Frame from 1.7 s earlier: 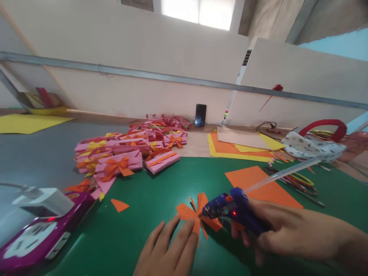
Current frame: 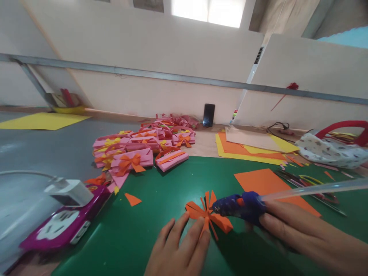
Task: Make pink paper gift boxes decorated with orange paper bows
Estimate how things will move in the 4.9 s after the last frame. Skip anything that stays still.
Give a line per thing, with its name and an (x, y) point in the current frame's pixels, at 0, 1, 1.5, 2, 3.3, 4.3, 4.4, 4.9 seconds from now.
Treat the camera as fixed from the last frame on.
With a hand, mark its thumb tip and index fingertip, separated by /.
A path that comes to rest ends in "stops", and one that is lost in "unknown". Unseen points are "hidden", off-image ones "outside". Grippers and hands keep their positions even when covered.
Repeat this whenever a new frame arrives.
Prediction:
blue hot glue gun: (246, 206) (312, 179) (359, 200) (351, 198) stops
right hand: (263, 226)/(245, 227) (312, 188)/(293, 186) outside/(365, 197) (220, 202)/(218, 198) (214, 211)/(212, 217) (210, 217)/(210, 221) (210, 217)/(211, 222) (208, 235)/(211, 239)

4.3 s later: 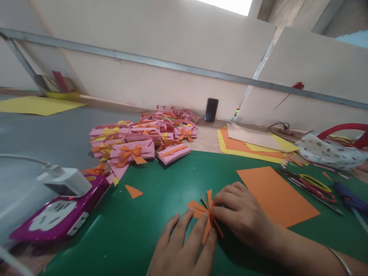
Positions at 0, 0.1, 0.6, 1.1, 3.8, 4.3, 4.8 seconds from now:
blue hot glue gun: (348, 197) (348, 197) (348, 197) (348, 197) hidden hidden (288, 236)
orange paper bow: (209, 213) (208, 213) (207, 212) (209, 214) (224, 231) stops
left hand: (212, 266)/(215, 231) (214, 268)/(215, 231) (219, 270)/(211, 233) outside/(213, 231) (212, 254)/(217, 230) (209, 251)/(212, 224) (209, 250)/(217, 229)
right hand: (215, 211)/(214, 216) (214, 212)/(214, 217) (212, 229)/(215, 234) (218, 210)/(211, 218) unknown

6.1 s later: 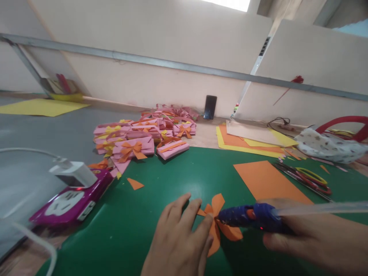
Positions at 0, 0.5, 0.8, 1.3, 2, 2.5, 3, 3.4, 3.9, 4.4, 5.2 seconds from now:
blue hot glue gun: (258, 217) (257, 216) (257, 215) (259, 215) (260, 213) (293, 193) (316, 185) (331, 179) stops
left hand: (206, 232)/(212, 216) (206, 233)/(212, 217) (206, 233)/(212, 218) (206, 233)/(213, 218) (206, 233)/(213, 217) (206, 232)/(212, 218) (206, 232)/(213, 221) (206, 233)/(212, 220) (208, 236)/(212, 223) (208, 232)/(212, 223) (208, 232)/(212, 220)

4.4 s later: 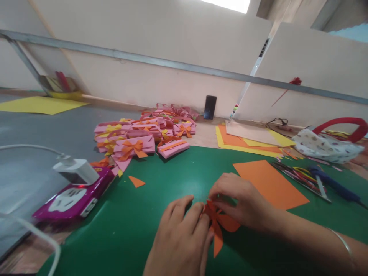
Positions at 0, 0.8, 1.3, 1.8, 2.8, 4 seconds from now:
right hand: (215, 198)/(212, 203) (217, 197)/(212, 203) (215, 200)/(216, 209) (218, 204)/(216, 211) (220, 208)/(217, 215) (225, 196)/(220, 205)

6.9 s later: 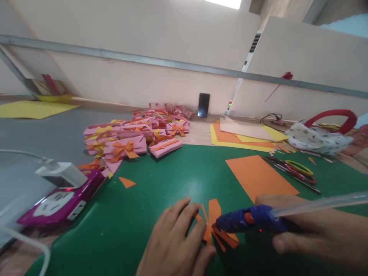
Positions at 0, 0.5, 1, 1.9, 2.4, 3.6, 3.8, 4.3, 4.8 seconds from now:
orange paper bow: (213, 228) (214, 227) (213, 227) (210, 224) (211, 226) (208, 223) stops
left hand: (208, 244)/(205, 227) (208, 245)/(205, 231) (211, 245)/(208, 220) (206, 244)/(209, 229) (206, 244)/(208, 231) (207, 243)/(209, 227) stops

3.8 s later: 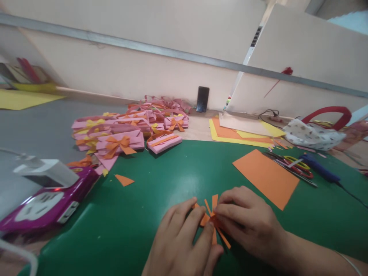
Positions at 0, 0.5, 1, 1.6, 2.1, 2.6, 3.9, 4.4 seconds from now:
blue hot glue gun: (317, 167) (317, 167) (317, 167) (317, 167) (317, 167) (317, 167) (328, 167) (329, 160)
right hand: (220, 213)/(214, 216) (224, 219)/(219, 221) (224, 219)/(215, 218) (226, 226)/(224, 233) (226, 227)/(221, 230) (223, 226)/(228, 237) (344, 169)/(342, 165) (326, 166)/(334, 174)

